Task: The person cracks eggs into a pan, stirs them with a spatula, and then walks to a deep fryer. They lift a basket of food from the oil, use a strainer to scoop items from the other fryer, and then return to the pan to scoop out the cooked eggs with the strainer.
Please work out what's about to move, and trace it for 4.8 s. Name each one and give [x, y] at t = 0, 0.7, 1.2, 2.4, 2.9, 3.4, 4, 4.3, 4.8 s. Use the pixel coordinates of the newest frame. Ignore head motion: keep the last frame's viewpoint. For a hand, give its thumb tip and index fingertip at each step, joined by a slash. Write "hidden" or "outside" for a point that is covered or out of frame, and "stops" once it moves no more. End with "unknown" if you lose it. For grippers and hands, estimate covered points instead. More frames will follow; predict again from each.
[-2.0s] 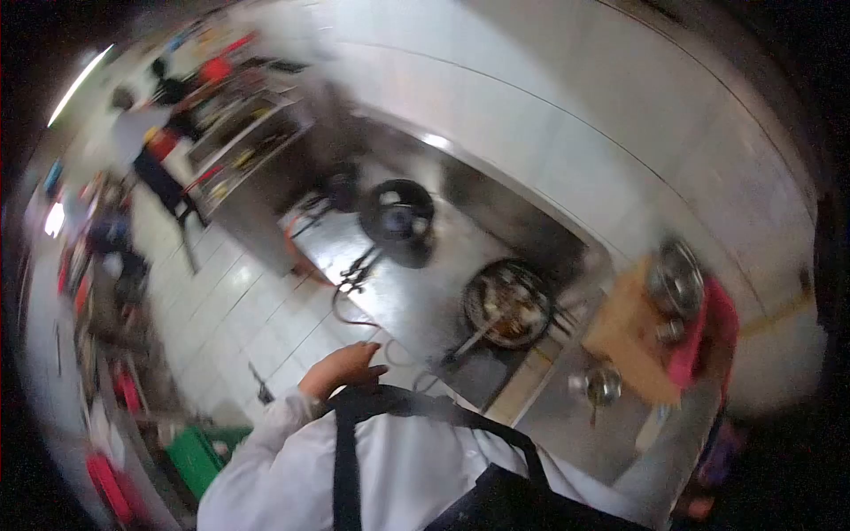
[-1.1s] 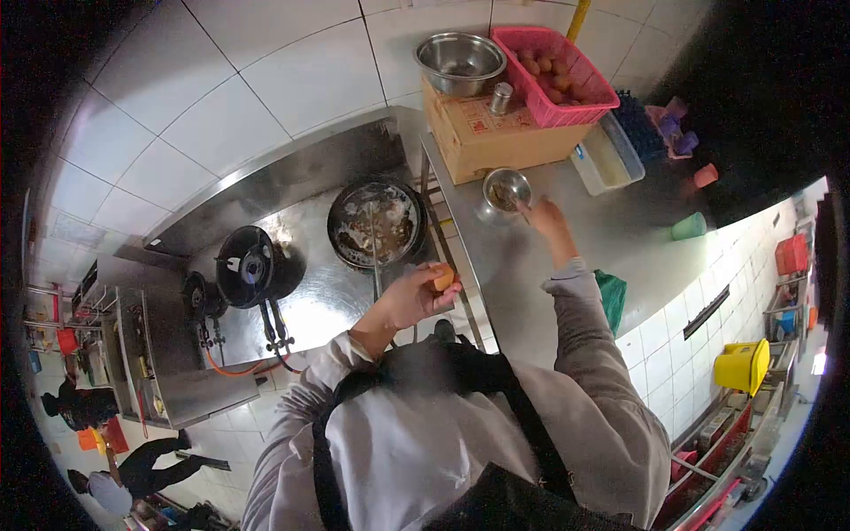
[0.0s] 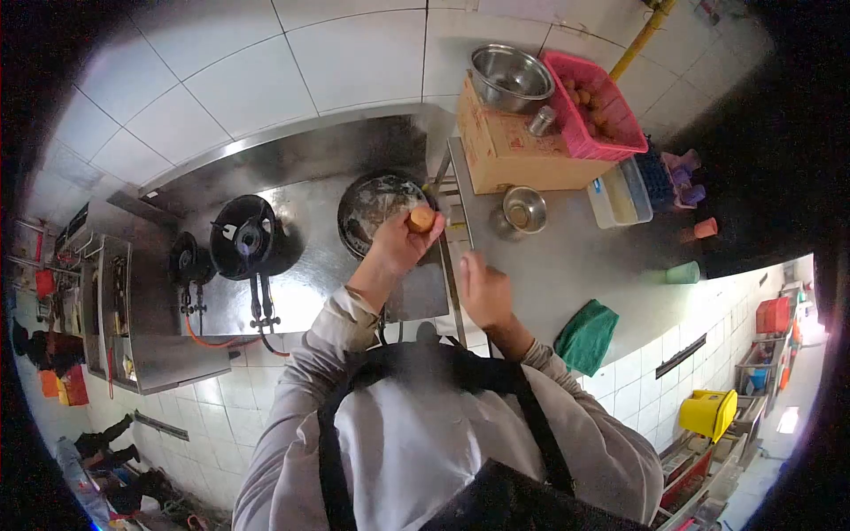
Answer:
brown egg / eggshell: [421, 218] [415, 221] [370, 223] [368, 218] [364, 219] [355, 220] [361, 220] [363, 215] [367, 214]
metal spoon: [464, 250] [528, 228] [536, 233] stops
left hand: [406, 208]/[426, 205] [410, 217]/[421, 212] [369, 220]/[373, 217] [372, 221]/[369, 209] [372, 224]/[369, 210] [354, 228]/[353, 213] [358, 225]/[357, 212] [365, 222]/[364, 208] [370, 215]/[369, 207]
right hand: [460, 266]/[467, 261] [534, 235]/[531, 241] [403, 230]/[403, 212] [380, 224]/[374, 209] [373, 231]/[371, 209] [395, 291]/[392, 264] [372, 229]/[374, 212] [369, 220]/[367, 206] [375, 217]/[371, 205]

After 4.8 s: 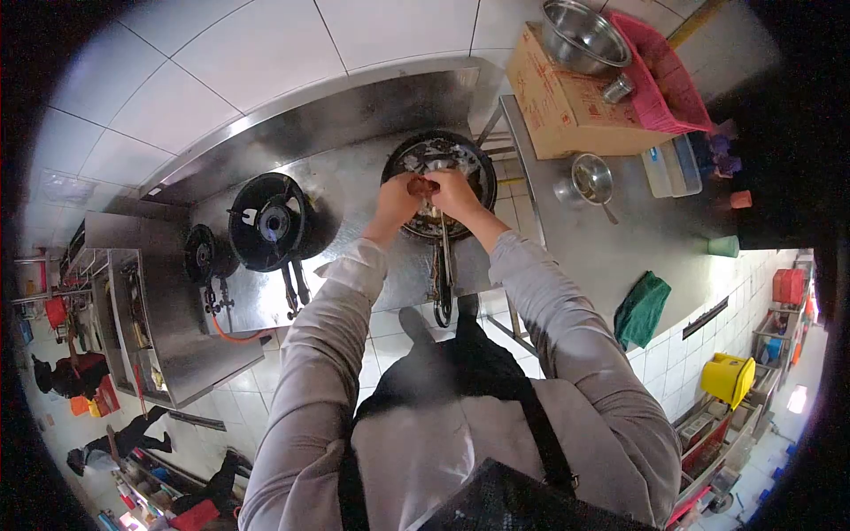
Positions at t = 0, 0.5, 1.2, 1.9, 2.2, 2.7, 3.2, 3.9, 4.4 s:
brown egg / eggshell: [421, 187] [425, 186] [415, 178] [400, 210] [353, 307] [318, 364] [287, 380] [287, 393] [359, 464]
small steel seasoning shaker: [618, 89] [618, 89] [618, 89] [618, 89] [615, 85] [437, 196] [429, 203] [559, 222] [580, 248]
left hand: [424, 189]/[422, 179] [417, 189]/[422, 176] [413, 190]/[417, 170] [386, 200]/[407, 198] [335, 302]/[351, 287] [300, 366]/[315, 348] [271, 382]/[285, 367] [269, 395]/[283, 379] [340, 471]/[352, 451]
right hand: [431, 190]/[425, 177] [440, 192]/[431, 179] [442, 186]/[438, 171] [578, 102]/[608, 98] [602, 84]/[617, 81] [442, 205]/[438, 184] [438, 206]/[430, 191] [537, 227]/[560, 220] [491, 306]/[498, 292]

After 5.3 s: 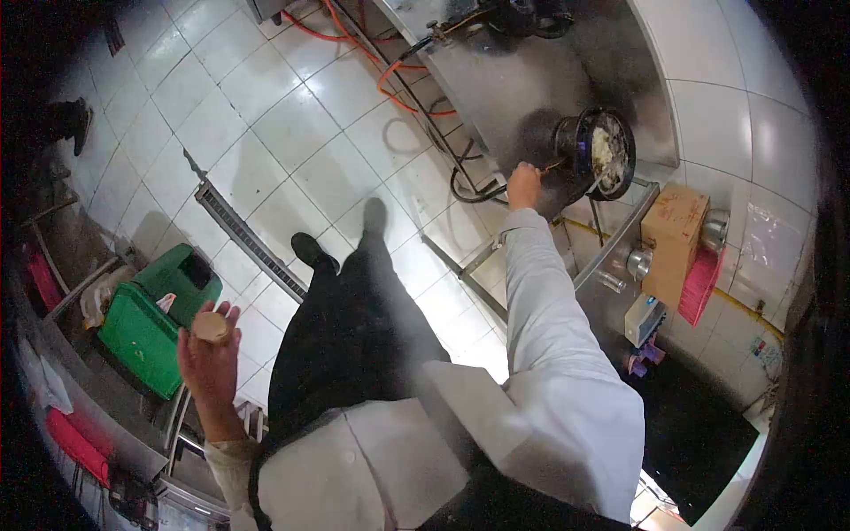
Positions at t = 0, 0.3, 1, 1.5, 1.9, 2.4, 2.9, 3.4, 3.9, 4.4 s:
brown egg / eggshell: [210, 327] [173, 315] [149, 340] [145, 327] [149, 329] [162, 359] hidden hidden hidden hidden
left hand: [180, 326]/[210, 301] [142, 318]/[170, 287] [126, 352]/[143, 316] [123, 337]/[140, 302] [124, 340]/[145, 304] [147, 368]/[153, 346] [127, 374]/[131, 356] [75, 205]/[87, 194] unknown
right hand: [519, 171]/[520, 170] [518, 170]/[520, 169] [515, 169]/[521, 167] [514, 171]/[522, 169] [512, 171]/[522, 165] [439, 158]/[452, 143] [379, 161]/[389, 147] [340, 222]/[355, 206] unknown

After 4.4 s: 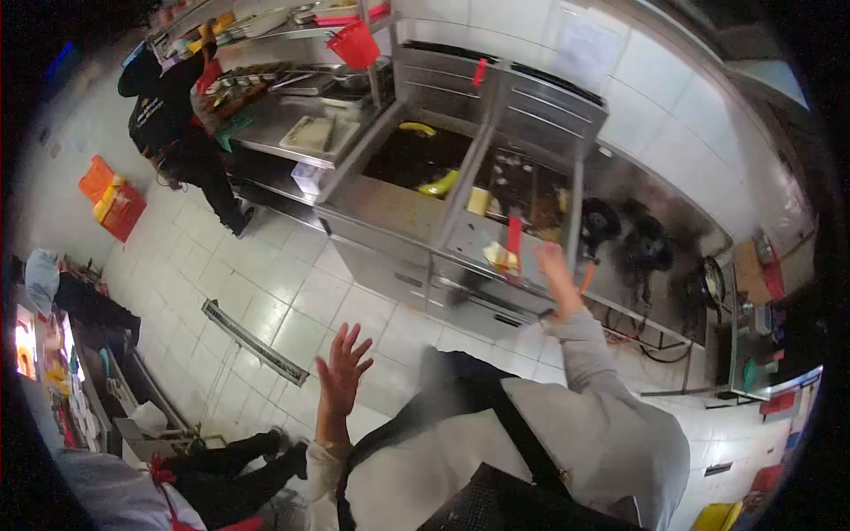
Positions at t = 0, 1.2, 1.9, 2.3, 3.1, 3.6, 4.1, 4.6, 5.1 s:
wire fryer basket with red handle: [514, 192] [474, 116] [416, 84] [400, 118] [440, 87] [427, 97] [420, 83] [407, 90] [407, 96]
round wire strainer: hidden [336, 65] [346, 72] [327, 62] [397, 134] [401, 116] [386, 121] [367, 133] [369, 139]
batch of small fried food pieces: hidden hidden [409, 83] [381, 102] [402, 80] [392, 104] [379, 123] [358, 131] [357, 135]
left hand: [320, 356]/[347, 324] [308, 80]/[305, 71] [310, 86]/[304, 88] [283, 87]/[276, 90] [345, 179]/[347, 181] [359, 162]/[359, 165] [343, 172]/[341, 176] [321, 182]/[320, 186] [307, 177]/[309, 182]
right hand: [536, 248]/[540, 247] [473, 119]/[475, 131] [390, 63]/[411, 79] [405, 99]/[411, 110] [466, 111]/[462, 105] [458, 182]/[458, 156] [426, 149]/[434, 142] [403, 69]/[394, 70] [383, 86]/[372, 87]

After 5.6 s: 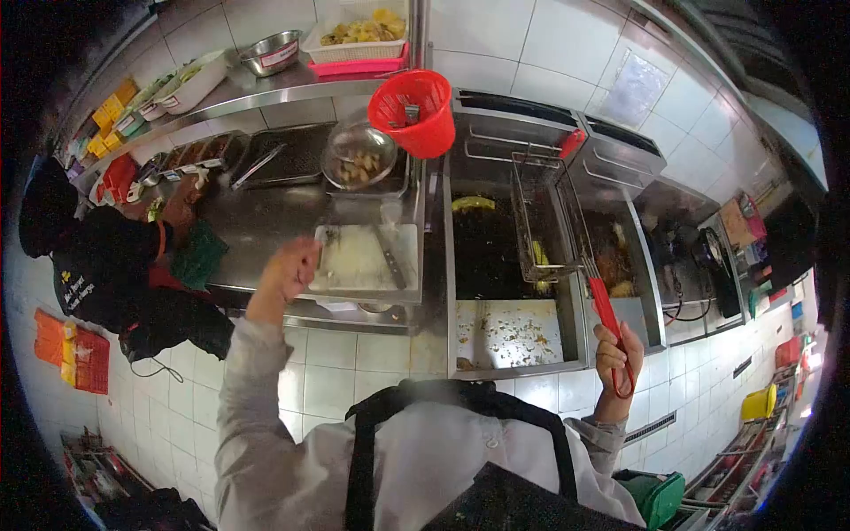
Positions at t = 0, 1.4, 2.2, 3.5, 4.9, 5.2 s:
wire fryer basket with red handle: [547, 216] [549, 219] [549, 219] [549, 219] [580, 232] [584, 230]
round wire strainer: [359, 155] [348, 145] [484, 219] [534, 264] [558, 326] [605, 316]
batch of small fried food pieces: [359, 167] hidden [368, 143] [368, 143] hidden hidden
left hand: [316, 247]/[315, 248] [331, 220]/[335, 229] [443, 355]/[447, 349] [422, 343]/[428, 345] [601, 374]/[589, 364] [622, 376]/[605, 356]
right hand: [626, 322]/[600, 308] [460, 311]/[450, 306] [478, 264]/[472, 266] [532, 331]/[521, 325] [580, 381]/[577, 387] [636, 385]/[622, 378]

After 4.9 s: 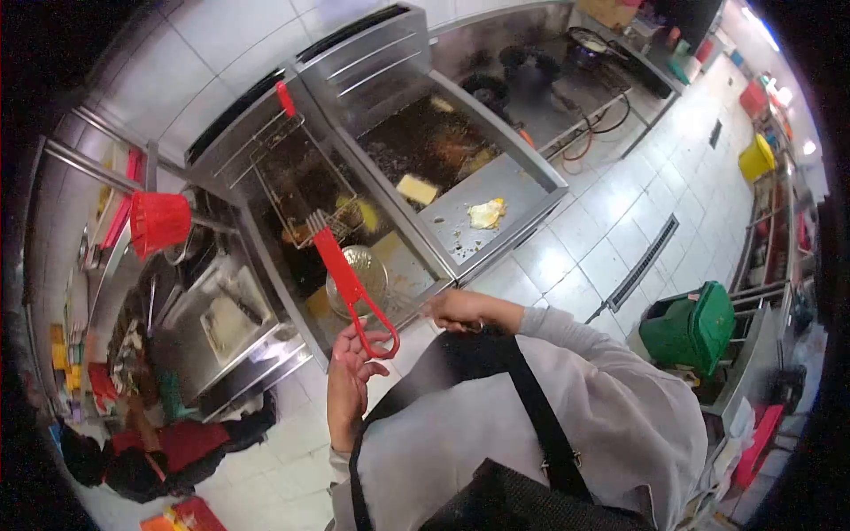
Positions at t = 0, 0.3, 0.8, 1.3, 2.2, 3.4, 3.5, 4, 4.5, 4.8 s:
wire fryer basket with red handle: [303, 186] [298, 186] [329, 159] [339, 139] [341, 139] [339, 137] [341, 137] [349, 139] [349, 146] [312, 182]
round wire strainer: [356, 281] [383, 243] [440, 124] [433, 108] [452, 109] [446, 139] [445, 131] [443, 113] [434, 103] [342, 120]
golden fried stick: [442, 105] [442, 105] [442, 105] [442, 105] [437, 115] [428, 145] [427, 137] [418, 121] [431, 114] [342, 130]
left hand: [337, 346]/[363, 322] [351, 342]/[358, 310] [392, 303]/[343, 292] [388, 297]/[342, 288] [377, 298]/[341, 290] [376, 300]/[340, 292] [376, 299]/[340, 292] [375, 295]/[344, 291] [374, 293]/[343, 295] [355, 360]/[321, 350]
right hand: [429, 315]/[431, 321] [489, 288]/[470, 288] [490, 151]/[484, 156] [464, 135]/[459, 134] [527, 128]/[518, 131] [522, 159]/[515, 164] [525, 156]/[517, 160] [526, 144]/[515, 147] [522, 132]/[511, 136] [464, 136]/[450, 144]

